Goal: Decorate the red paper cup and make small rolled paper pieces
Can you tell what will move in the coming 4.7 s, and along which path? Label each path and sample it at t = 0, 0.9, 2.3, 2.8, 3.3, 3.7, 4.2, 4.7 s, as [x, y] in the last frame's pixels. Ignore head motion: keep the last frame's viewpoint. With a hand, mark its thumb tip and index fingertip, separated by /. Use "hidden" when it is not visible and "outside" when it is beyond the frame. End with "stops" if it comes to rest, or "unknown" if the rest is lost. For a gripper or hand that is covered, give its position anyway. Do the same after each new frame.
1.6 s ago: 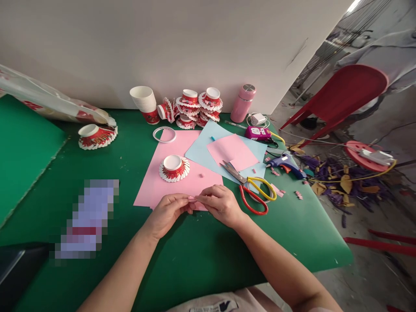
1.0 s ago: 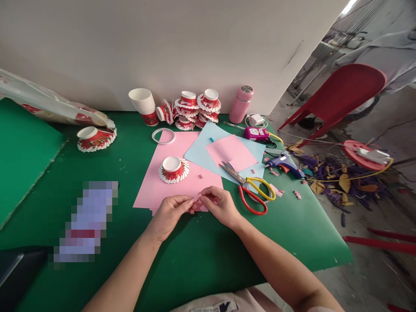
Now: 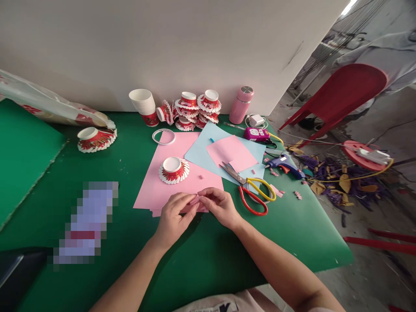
left hand: [195, 202]/[200, 197] [191, 203]/[199, 200] [199, 202]/[203, 202] [194, 204]/[201, 200] [195, 206]/[203, 205] [195, 205]/[201, 206] [195, 206]/[201, 209] [193, 203]/[197, 199]
right hand: [200, 199]/[197, 196] [199, 198]/[203, 200] [199, 194]/[203, 200] [200, 200]/[203, 202] [199, 204]/[203, 206] [200, 202]/[201, 197] [200, 202]/[202, 205] [204, 196]/[206, 199]

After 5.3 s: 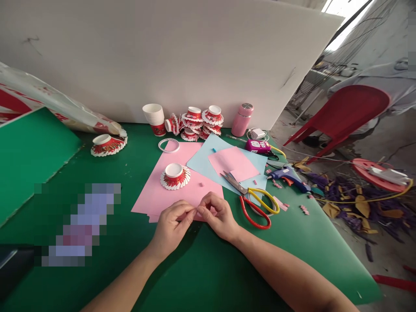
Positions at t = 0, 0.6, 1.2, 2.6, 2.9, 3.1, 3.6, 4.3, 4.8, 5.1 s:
small rolled pink paper strip: [196, 209] [196, 207] [197, 207] [195, 208] [185, 205] [193, 207] [194, 208] [195, 206] [199, 208] [196, 205]
left hand: [194, 209]/[198, 216] [194, 209]/[193, 219] [192, 201]/[199, 214] [195, 206]/[194, 211] [188, 200]/[186, 207] [191, 203]/[189, 209] [193, 204]/[190, 211] [193, 208]/[193, 199] [191, 208]/[197, 212] [191, 207]/[194, 211]
right hand: [199, 207]/[202, 212] [197, 204]/[202, 211] [201, 206]/[202, 209] [196, 206]/[201, 212] [203, 200]/[207, 209] [197, 206]/[200, 207] [196, 209]/[200, 214] [201, 204]/[204, 211] [201, 202]/[207, 211] [216, 193]/[217, 194]

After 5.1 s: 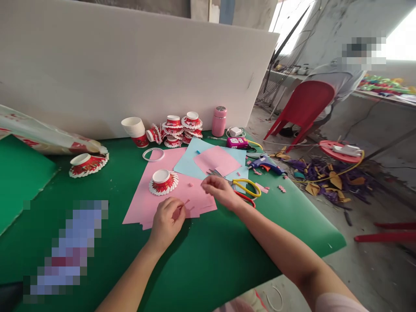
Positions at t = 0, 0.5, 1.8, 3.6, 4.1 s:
small rolled pink paper strip: [186, 203] [177, 206] hidden hidden hidden
scissors with red and yellow handles: [233, 185] [233, 185] [263, 182] [244, 189] [261, 181]
thin white tape roll: hidden hidden [247, 189] [247, 186] [264, 185]
left hand: [181, 205]/[185, 208] [182, 206]/[182, 209] [203, 194]/[204, 190] [221, 187]/[221, 191] [221, 186]/[220, 190]
right hand: [202, 187]/[203, 189] [232, 164]/[232, 163] [251, 183]/[256, 184] [245, 197]/[248, 194] [258, 187]/[261, 187]

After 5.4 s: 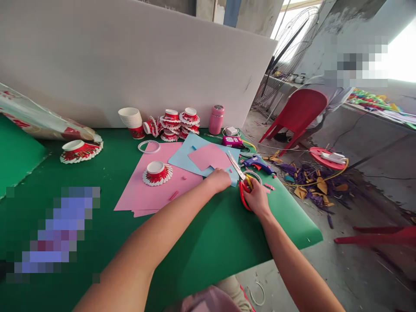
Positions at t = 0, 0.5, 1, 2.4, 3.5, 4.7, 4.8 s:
scissors with red and yellow handles: [243, 179] [250, 177] [253, 178] [223, 178] [213, 180] [206, 181] [206, 181]
large light blue paper sheet: [204, 159] [218, 157] [224, 147] [169, 180] [167, 149] [174, 154] [174, 152]
left hand: [223, 183]/[224, 185] [218, 156]/[221, 155] [220, 128]/[225, 130] [186, 222]/[193, 214] [172, 159]/[161, 148] [178, 156]/[172, 152] [178, 157]/[172, 152]
right hand: [240, 185]/[243, 184] [243, 181]/[248, 181] [244, 180]/[250, 182] [207, 184]/[216, 183] [209, 194]/[201, 186] [211, 198]/[192, 191] [210, 197]/[192, 191]

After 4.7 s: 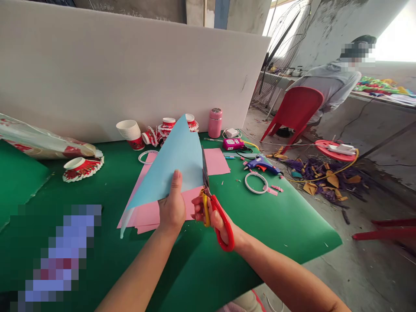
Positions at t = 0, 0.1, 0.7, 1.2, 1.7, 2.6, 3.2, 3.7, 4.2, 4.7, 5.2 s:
scissors with red and yellow handles: [208, 192] [208, 192] [210, 193] [211, 193] [211, 193] [212, 194] [212, 195] [206, 199] [210, 202] [208, 208] [207, 209]
large light blue paper sheet: [171, 166] [171, 165] [175, 167] [177, 168] [177, 168] [179, 169] [179, 170] [163, 159] [171, 160] [178, 168] [177, 169]
left hand: [176, 168]/[170, 164] [176, 169]/[170, 164] [181, 171]/[172, 163] [185, 173]/[178, 165] [186, 174]/[180, 166] [188, 175]/[183, 167] [188, 175]/[184, 167] [169, 164]/[160, 155] [162, 166]/[158, 156] [166, 173]/[165, 162] [166, 175]/[163, 162]
right hand: [214, 212]/[194, 204] [213, 212]/[194, 204] [211, 204]/[195, 203] [209, 200]/[197, 204] [209, 200]/[198, 206] [213, 200]/[201, 209] [213, 201]/[202, 212] [208, 209]/[197, 217] [217, 210]/[204, 223] [217, 219]/[203, 229] [215, 220]/[202, 231]

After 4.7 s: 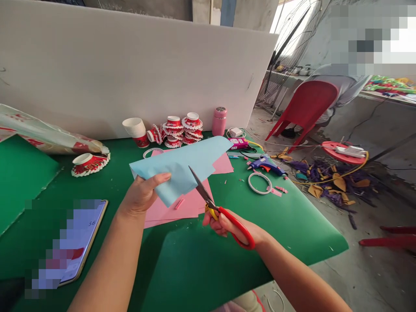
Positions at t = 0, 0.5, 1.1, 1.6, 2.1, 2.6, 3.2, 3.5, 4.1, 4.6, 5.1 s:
scissors with red and yellow handles: [211, 206] [210, 208] [209, 209] [211, 205] [251, 176] [289, 185] [251, 184] [227, 193] [230, 176] [222, 178] [222, 178]
large light blue paper sheet: [182, 166] [181, 167] [180, 165] [173, 159] [201, 167] [220, 155] [232, 166] stops
small light blue paper strip: hidden hidden hidden hidden hidden hidden hidden [211, 207] [166, 200] [169, 198] [174, 195]
left hand: [171, 171]/[169, 160] [170, 172]/[168, 160] [168, 172]/[168, 160] [165, 163]/[161, 153] [204, 175]/[199, 165] [232, 171]/[228, 162] [221, 193]/[218, 195] [212, 205]/[208, 218] [166, 204]/[167, 209] [167, 204]/[168, 208] [174, 196]/[172, 196]
right hand: [220, 218]/[205, 227] [218, 218]/[205, 229] [214, 215]/[210, 230] [214, 211]/[209, 223] [224, 181]/[233, 183] [258, 184]/[265, 187] [229, 192]/[234, 192] [210, 203]/[216, 201] [231, 183]/[236, 178] [182, 205]/[177, 200] [178, 199]/[181, 200]

